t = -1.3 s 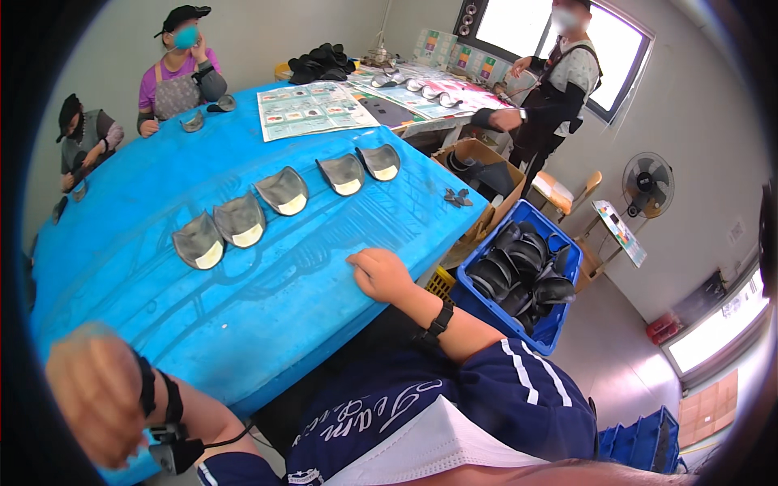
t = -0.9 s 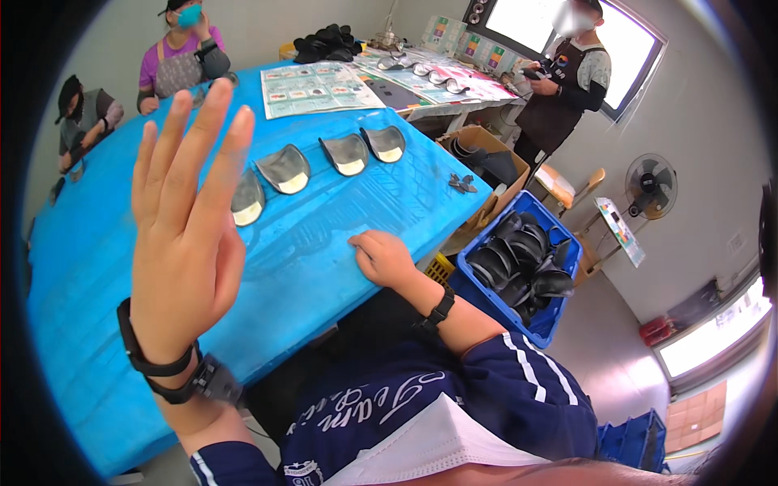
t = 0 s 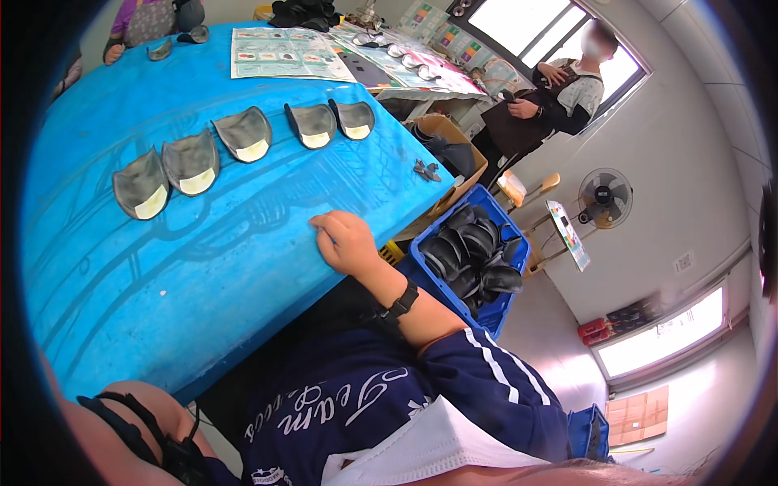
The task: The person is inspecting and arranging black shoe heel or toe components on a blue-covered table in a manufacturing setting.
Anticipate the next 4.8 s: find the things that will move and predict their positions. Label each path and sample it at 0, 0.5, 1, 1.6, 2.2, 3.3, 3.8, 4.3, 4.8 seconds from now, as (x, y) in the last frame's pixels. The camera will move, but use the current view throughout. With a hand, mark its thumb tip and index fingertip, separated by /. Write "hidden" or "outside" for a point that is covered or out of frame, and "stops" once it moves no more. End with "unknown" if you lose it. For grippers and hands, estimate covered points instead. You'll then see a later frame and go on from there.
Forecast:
right hand: (325, 229)/(317, 223) (329, 222)/(322, 217) (418, 217)/(370, 178) (488, 232)/(389, 238) (526, 206)/(496, 272) unknown

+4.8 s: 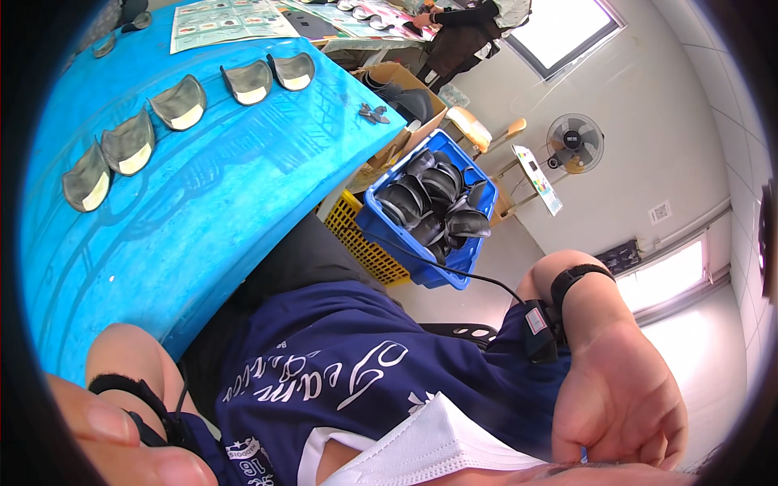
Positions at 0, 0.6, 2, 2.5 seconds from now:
right hand: outside outside (487, 306)/(485, 310) (557, 306)/(556, 308)

